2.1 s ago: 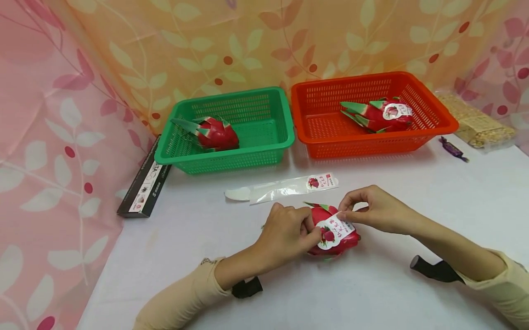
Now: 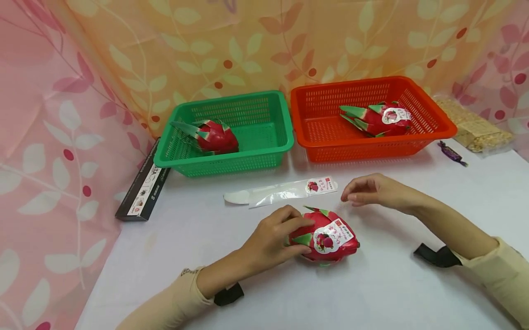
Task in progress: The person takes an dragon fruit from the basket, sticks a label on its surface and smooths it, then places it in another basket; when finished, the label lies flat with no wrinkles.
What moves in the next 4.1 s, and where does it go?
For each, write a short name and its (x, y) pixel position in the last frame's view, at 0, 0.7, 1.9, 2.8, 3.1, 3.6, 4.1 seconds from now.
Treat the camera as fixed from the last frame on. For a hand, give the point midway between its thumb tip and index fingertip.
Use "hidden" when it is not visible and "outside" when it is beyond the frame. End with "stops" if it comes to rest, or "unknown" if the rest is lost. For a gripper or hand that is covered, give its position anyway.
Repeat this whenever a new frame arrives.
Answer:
red dragon fruit with light green tips: (326, 237) (323, 237) (332, 177) (337, 124) (341, 128) (345, 129) (350, 131)
white dragon fruit label sticker: (332, 236) (332, 237) (349, 166) (355, 120) (360, 123) (363, 125) (368, 127)
left hand: (313, 239) (308, 233) (304, 175) (322, 124) (326, 127) (334, 125) (326, 128)
right hand: (347, 199) (380, 136) (388, 135) stops

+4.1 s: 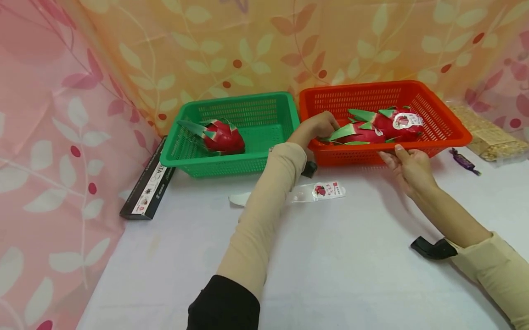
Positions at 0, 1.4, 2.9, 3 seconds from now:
left hand: (334, 131) (260, 175) (222, 159) unknown
right hand: (396, 142) (335, 154) (218, 119) unknown

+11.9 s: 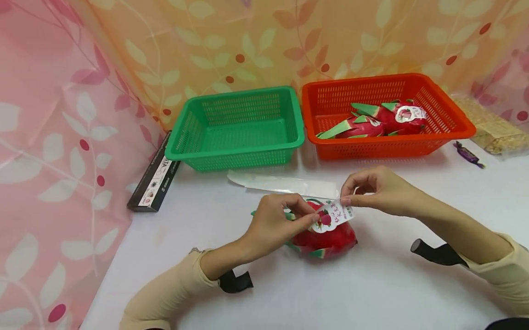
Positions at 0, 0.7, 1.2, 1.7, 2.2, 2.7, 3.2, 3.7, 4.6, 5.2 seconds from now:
white dragon fruit label sticker: (331, 216) (341, 234) (341, 231) (342, 230) (341, 229) (338, 230) (336, 230) (335, 232) (336, 234) hidden
left hand: (317, 219) (327, 237) (320, 231) (333, 236) (332, 236) (326, 243) (307, 238) (261, 173) (216, 154) unknown
right hand: (342, 205) (347, 223) (346, 211) (353, 225) (354, 230) (353, 231) (351, 221) (313, 212) (299, 223) unknown

